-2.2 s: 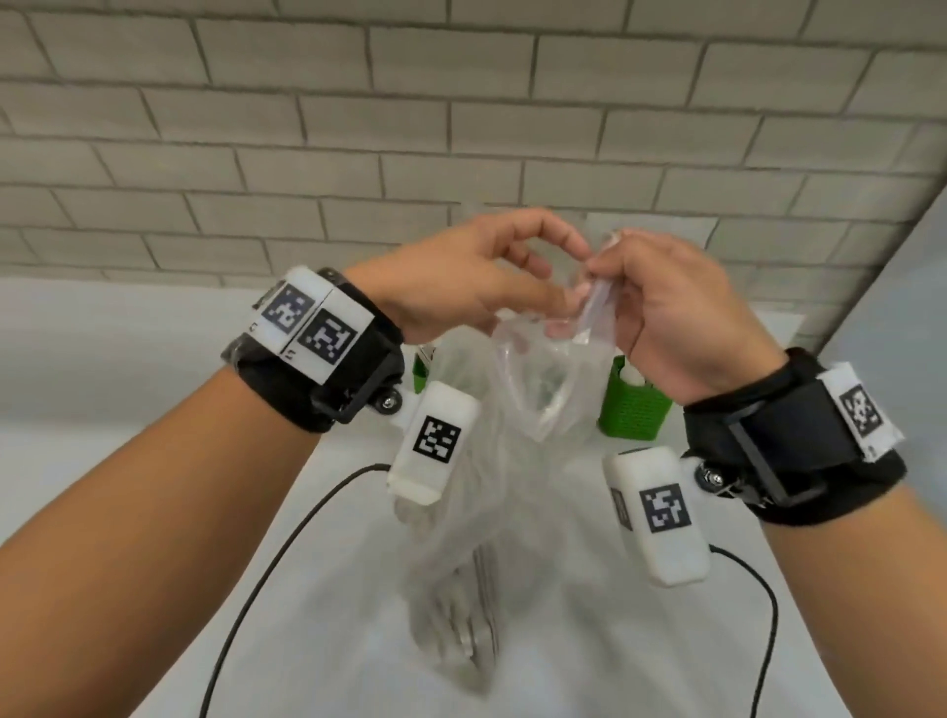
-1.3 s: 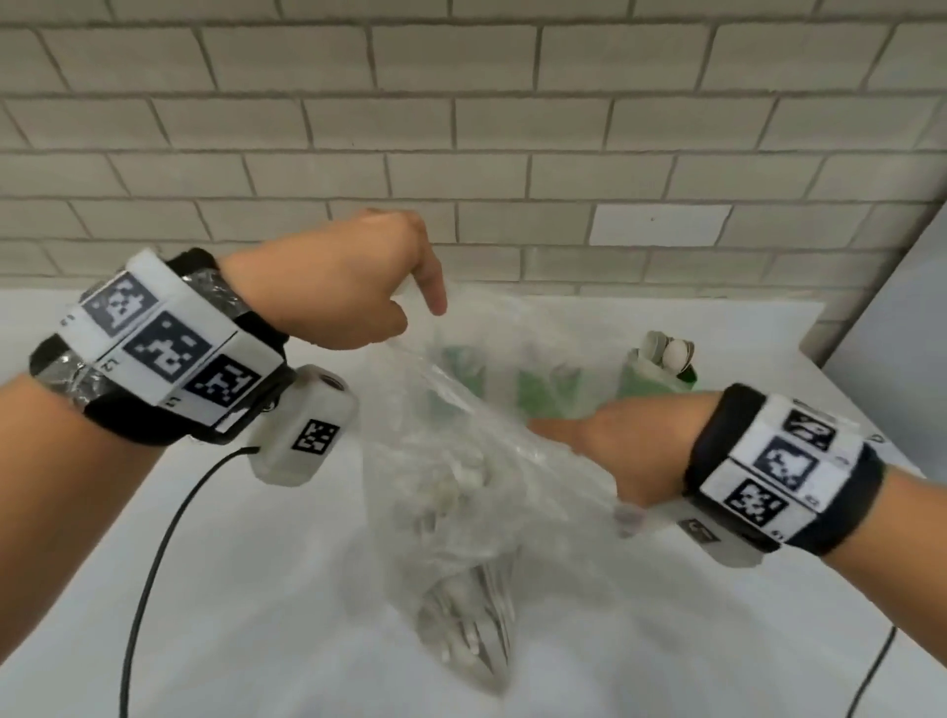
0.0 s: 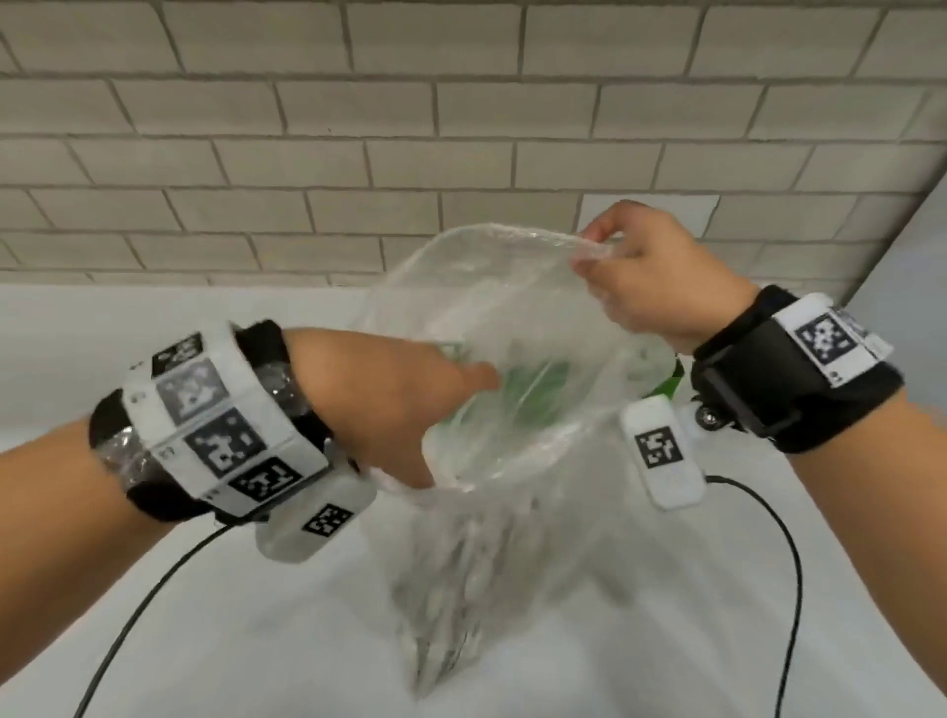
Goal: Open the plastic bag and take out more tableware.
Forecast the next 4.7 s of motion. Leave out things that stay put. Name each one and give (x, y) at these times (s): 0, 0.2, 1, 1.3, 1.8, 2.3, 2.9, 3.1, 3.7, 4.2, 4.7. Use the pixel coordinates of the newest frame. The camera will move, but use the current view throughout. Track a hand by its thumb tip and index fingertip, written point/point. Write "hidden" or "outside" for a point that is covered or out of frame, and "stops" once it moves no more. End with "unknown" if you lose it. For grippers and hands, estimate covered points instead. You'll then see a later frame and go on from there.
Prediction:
clear plastic bag of cutlery: (496, 459) (502, 476) (508, 430) (505, 488) (504, 494) (502, 466) (487, 468) (484, 467) (493, 529) (503, 499) (504, 482)
left hand: (439, 491)/(495, 399) (430, 461)/(387, 441) (430, 344)/(393, 366) (437, 423)/(433, 428) (410, 431)/(415, 443) (427, 485)/(406, 468) (397, 459)/(424, 461) (378, 454)/(402, 443) (427, 536)/(445, 473) (407, 512)/(432, 454) (454, 442)/(447, 441)
right hand: (573, 251)/(582, 249) (607, 266)/(623, 242) (636, 300)/(666, 337) (614, 458)/(557, 425) (611, 426)/(589, 431) (575, 491)/(567, 455) (571, 463)/(572, 468) (570, 443)/(586, 441) (512, 510)/(521, 486) (595, 429)/(582, 434) (593, 445)/(581, 430)

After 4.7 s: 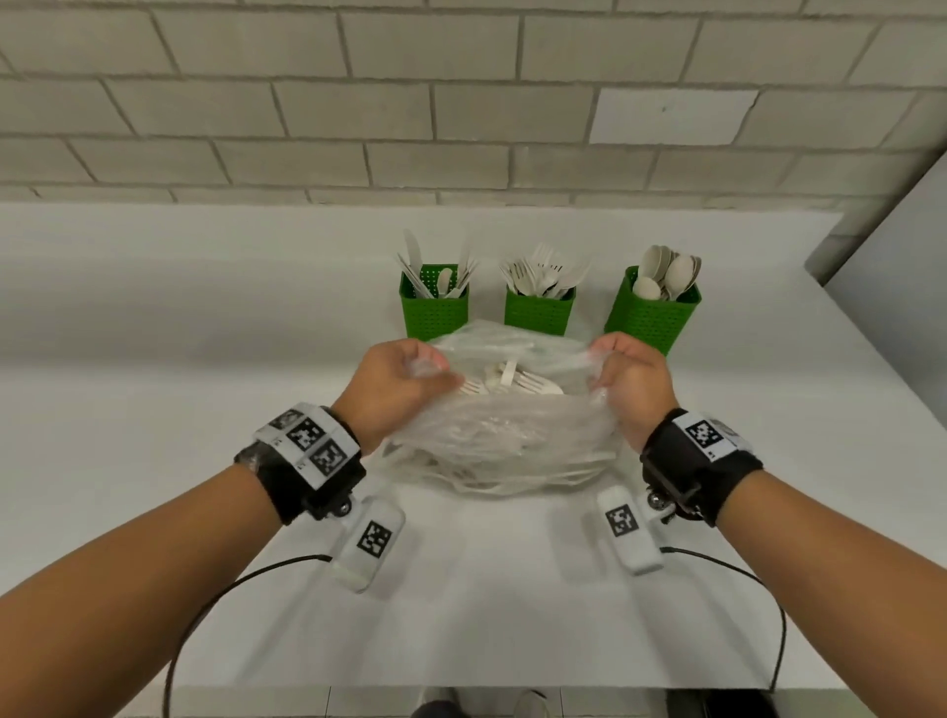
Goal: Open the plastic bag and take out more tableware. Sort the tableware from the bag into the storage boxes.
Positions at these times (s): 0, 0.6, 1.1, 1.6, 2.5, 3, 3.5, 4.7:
clear plastic bag of cutlery: (506, 415) (508, 402) (509, 419) (506, 422) (487, 428) (487, 450) (457, 464) (297, 414)
left hand: (452, 372)/(444, 372) (441, 320)/(429, 351) (460, 344)/(441, 347) (451, 365)/(434, 365) (403, 423)/(407, 408) (422, 426)/(428, 367) (405, 423)/(409, 363) (234, 385)/(278, 325)
right hand: (602, 375)/(591, 359) (599, 334)/(593, 345) (579, 418)/(560, 382) (594, 389)/(567, 361) (589, 450)/(574, 444) (521, 465)/(537, 417) (501, 493)/(503, 438) (323, 353)/(290, 311)

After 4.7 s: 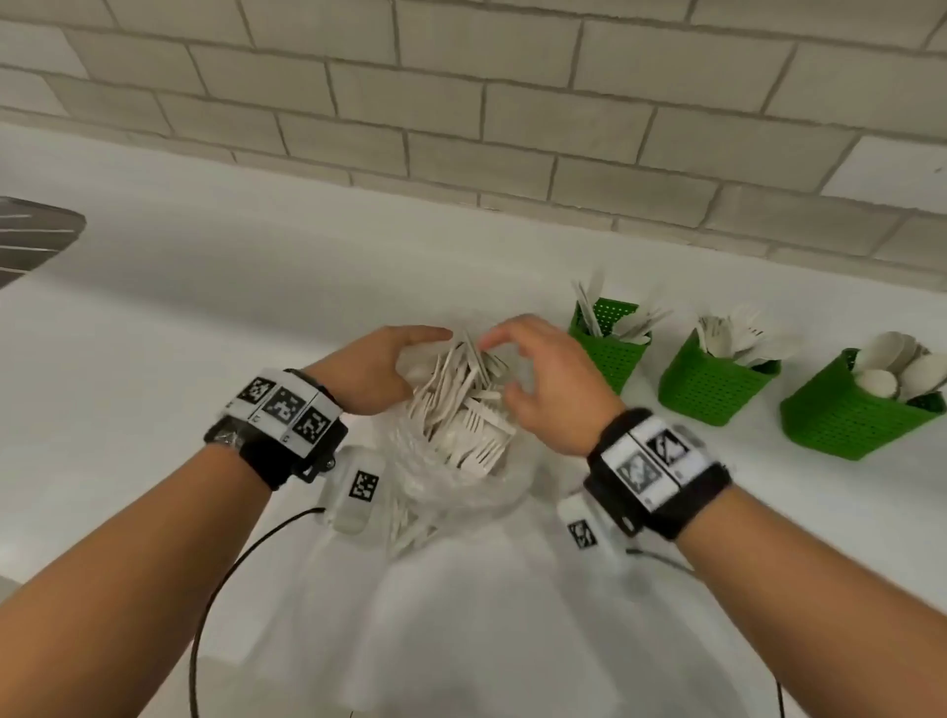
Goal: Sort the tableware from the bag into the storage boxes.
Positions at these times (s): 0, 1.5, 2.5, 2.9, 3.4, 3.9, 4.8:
clear plastic bag of cutlery: (459, 437) (405, 423) (433, 436) (429, 428) (426, 433) (414, 433) (408, 407)
bunch of mixed white cutlery: hidden hidden (428, 404) (439, 393) (417, 393) (390, 373) (655, 416)
left hand: (400, 390)/(448, 335) (326, 411)/(363, 329) (430, 441)/(417, 371) (416, 429)/(411, 405) (396, 430)/(401, 366) (382, 419)/(393, 361) (688, 466)/(666, 422)
right hand: (504, 383)/(481, 331) (437, 403)/(426, 388) (466, 433)/(413, 364) (471, 394)/(450, 364) (463, 381)/(459, 368) (461, 387)/(469, 368) (616, 478)/(607, 450)

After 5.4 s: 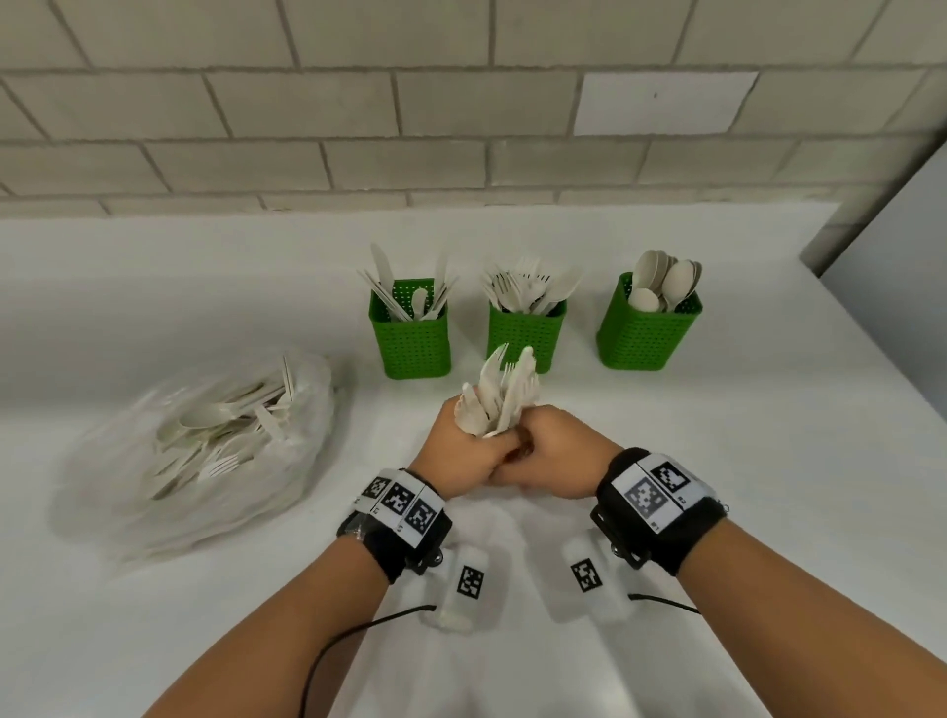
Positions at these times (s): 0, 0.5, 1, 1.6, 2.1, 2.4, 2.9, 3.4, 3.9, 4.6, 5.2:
bunch of mixed white cutlery: (496, 400) (477, 381) (459, 375) (434, 376) (419, 369) (415, 367) (432, 391) (447, 383) (341, 339) (410, 337) (478, 342)
left hand: (519, 438)/(524, 424) (526, 397)/(531, 384) (503, 388)/(507, 381) (485, 396)/(503, 372) (464, 378)/(489, 371) (461, 379)/(482, 376) (477, 399)/(495, 410) (484, 408)/(472, 417) (383, 305)/(389, 325) (424, 300)/(464, 316) (430, 330)/(466, 315)
right hand: (484, 483)/(480, 440) (508, 350)/(525, 384) (481, 349)/(495, 394) (530, 310)/(510, 339) (515, 311)/(498, 335) (564, 281)/(543, 299) (462, 345)/(471, 358) (459, 331)/(474, 330) (476, 355)/(475, 345) (456, 343)/(454, 354) (456, 353)/(446, 329)

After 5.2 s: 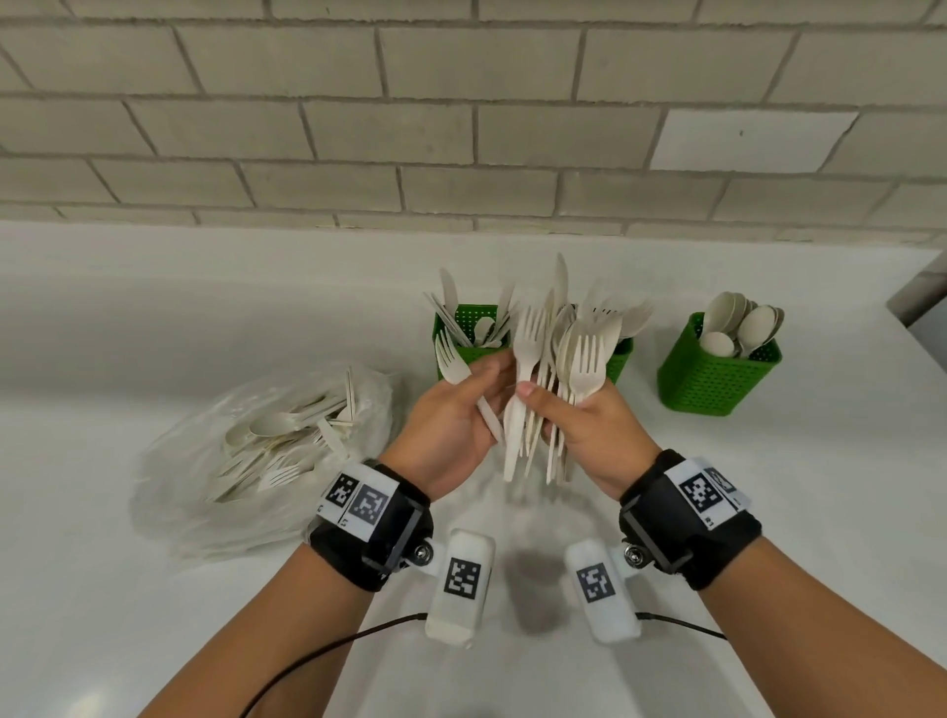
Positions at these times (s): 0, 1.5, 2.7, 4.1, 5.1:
bunch of mixed white cutlery: (545, 378) (536, 366) (465, 388) (469, 373) (474, 365)
small bunch of white forks: hidden hidden hidden (542, 349) (583, 356)
left hand: (498, 362)/(534, 349) (578, 418)/(562, 361) (507, 416)/(518, 404) (512, 391)/(511, 398) (519, 370)/(521, 390)
right hand: (521, 386)/(512, 362) (501, 429)/(495, 381) (508, 451)/(522, 441) (538, 340)/(511, 345) (594, 295)/(575, 298)

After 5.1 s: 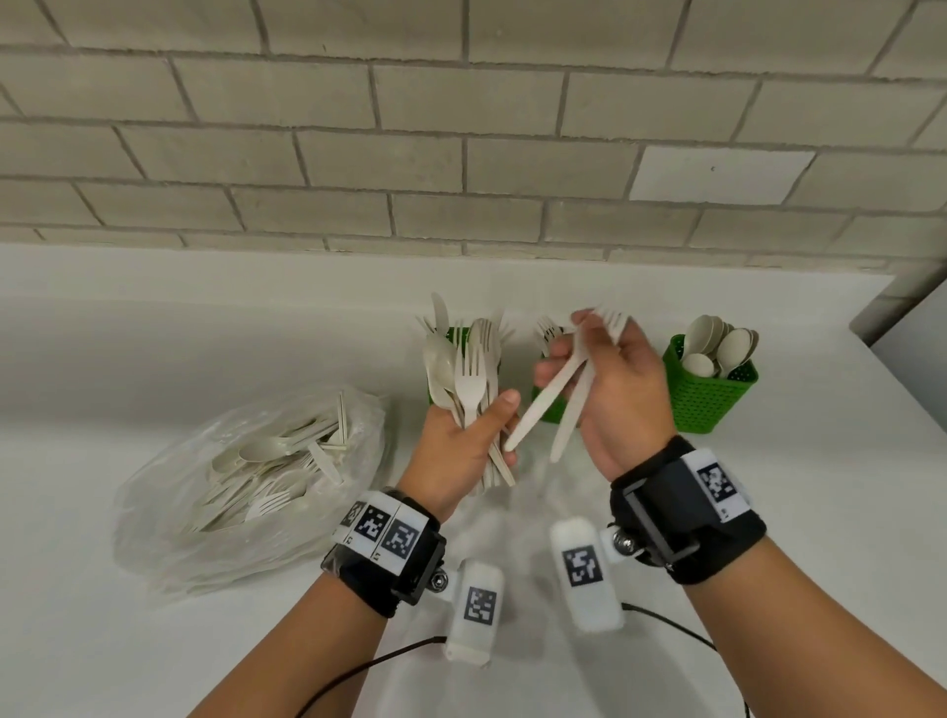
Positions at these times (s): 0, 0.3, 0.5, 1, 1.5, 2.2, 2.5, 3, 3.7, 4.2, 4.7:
bunch of mixed white cutlery: (468, 388) (467, 383) (473, 384) (452, 381) (459, 382) (440, 367) (462, 347) (459, 328) (507, 348) (511, 384) (476, 364)
small bunch of white forks: (574, 379) (566, 353) (538, 366) (590, 346) (604, 366) (598, 363) (546, 371) (542, 383) (537, 376) (545, 417) (606, 326)
left hand: (512, 393)/(514, 412) (503, 393)/(504, 410) (515, 407)/(518, 418) (484, 370)/(497, 397) (498, 387)/(512, 392) (483, 370)/(497, 367) (525, 363)/(513, 370) (504, 340)/(501, 358) (553, 385)/(544, 365) (550, 420)/(542, 408) (518, 359)/(531, 373)
right hand: (584, 320)/(566, 323) (513, 345)/(525, 354) (497, 360)/(500, 364) (590, 295)/(582, 307) (595, 294)/(586, 329) (578, 315)/(571, 347) (513, 378)/(502, 361) (549, 358)/(534, 399) (516, 400)/(505, 386) (521, 440)/(534, 444) (576, 328)/(595, 330)

